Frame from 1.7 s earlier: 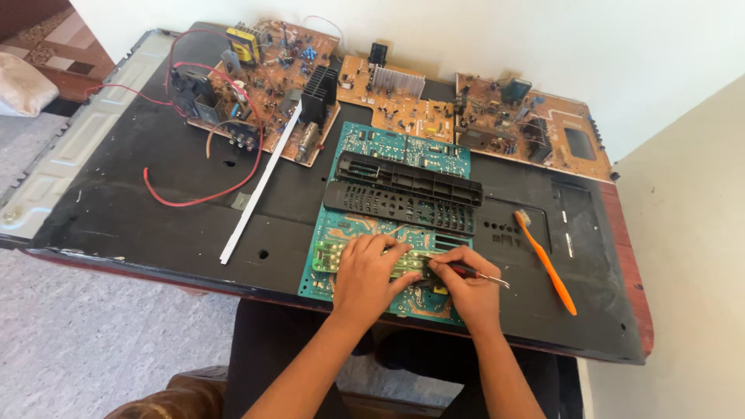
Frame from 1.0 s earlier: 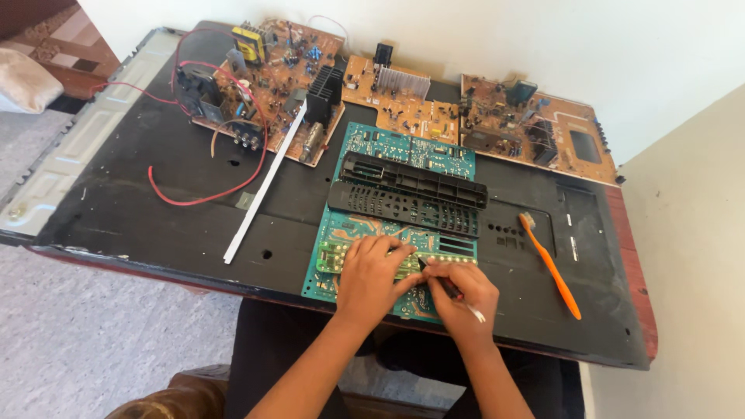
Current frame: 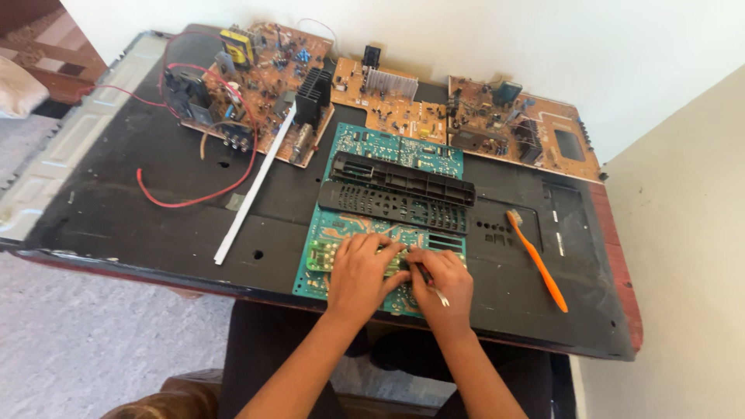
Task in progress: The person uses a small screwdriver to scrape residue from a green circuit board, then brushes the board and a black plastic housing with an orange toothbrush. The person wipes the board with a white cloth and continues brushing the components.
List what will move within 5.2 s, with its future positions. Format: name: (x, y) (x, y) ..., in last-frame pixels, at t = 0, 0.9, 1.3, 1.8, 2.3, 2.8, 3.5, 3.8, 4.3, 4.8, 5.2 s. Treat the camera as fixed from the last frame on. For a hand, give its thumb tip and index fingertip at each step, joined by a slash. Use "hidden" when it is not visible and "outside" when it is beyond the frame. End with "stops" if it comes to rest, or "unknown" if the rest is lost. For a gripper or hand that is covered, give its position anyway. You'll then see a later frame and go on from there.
small red and black screwdriver: (428, 282) (430, 282) (436, 295) (436, 302) (432, 300) (432, 306) (433, 305) (433, 303) (437, 300) stops
right hand: (412, 267)/(412, 261) (414, 269)/(414, 261) (420, 286)/(415, 265) (419, 292)/(425, 283) (413, 290)/(420, 285) (414, 291)/(419, 284) (413, 288)/(420, 287) (413, 288)/(420, 283) (423, 293)/(429, 288) stops

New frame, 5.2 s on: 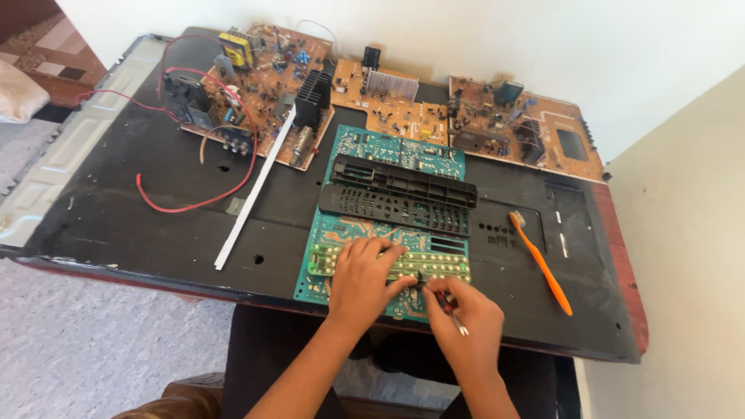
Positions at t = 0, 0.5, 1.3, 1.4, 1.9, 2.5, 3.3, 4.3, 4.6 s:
small red and black screwdriver: (442, 303) (447, 302) (438, 289) (439, 296) (440, 305) (444, 294) (460, 310) (460, 312) (464, 288)
right hand: (426, 292)/(431, 286) (431, 288)/(436, 282) (425, 278)/(429, 273) (424, 284)/(430, 278) (425, 291)/(430, 285) (428, 281)/(433, 275) (443, 296)/(448, 291) (445, 299)/(449, 293) (450, 277)/(454, 272)

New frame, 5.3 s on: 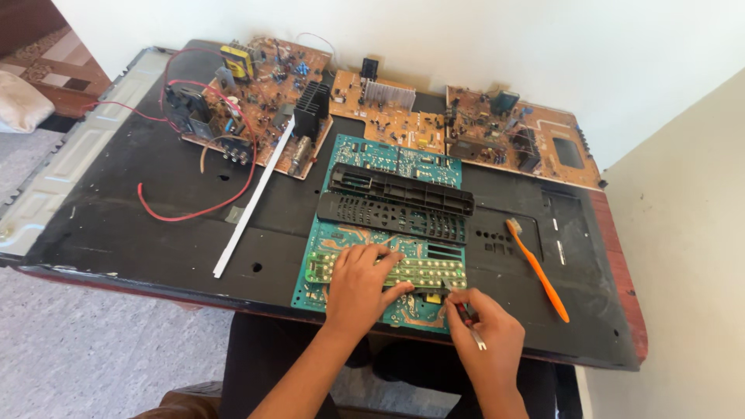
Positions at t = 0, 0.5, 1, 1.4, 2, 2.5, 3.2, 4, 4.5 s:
small red and black screwdriver: (466, 318) (461, 309) (462, 304) (465, 305) (462, 302) (465, 304) (464, 301) stops

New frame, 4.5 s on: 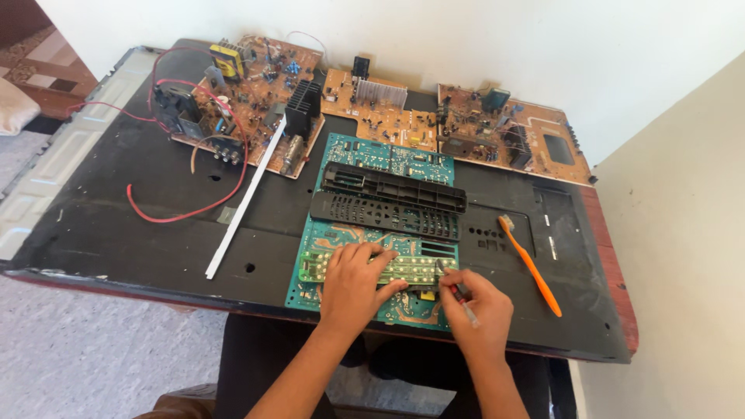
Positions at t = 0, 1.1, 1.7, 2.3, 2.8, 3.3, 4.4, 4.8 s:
small red and black screwdriver: (458, 294) (452, 303) (448, 298) (445, 290) (454, 300) (439, 299) (445, 301) (458, 297)

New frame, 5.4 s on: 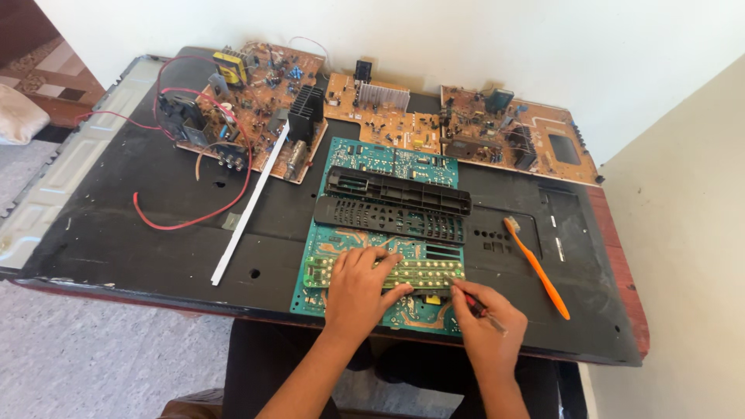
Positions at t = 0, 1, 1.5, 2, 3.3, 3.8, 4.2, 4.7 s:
small red and black screwdriver: (475, 305) (471, 312) (468, 312) (443, 315) (464, 315) (469, 312) (465, 315) (472, 311)
right hand: (454, 291)/(457, 280) (453, 296)/(458, 286) (454, 293)/(458, 284) (433, 297)/(436, 286) (444, 296)/(448, 284) stops

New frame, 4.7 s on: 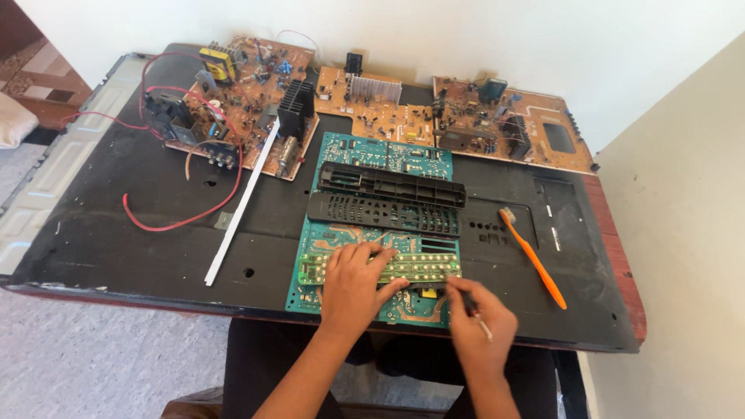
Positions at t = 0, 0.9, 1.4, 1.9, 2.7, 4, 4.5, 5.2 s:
small red and black screwdriver: (469, 305) (451, 299) (446, 298) (450, 303) (450, 292) (473, 289) (477, 286) (508, 280)
right hand: (445, 287)/(448, 276) (436, 288)/(440, 275) (430, 287)/(430, 278) (430, 288)/(433, 278) (432, 282)/(434, 270) (453, 276)/(456, 267) (452, 272)/(453, 260) (489, 275)/(505, 289)

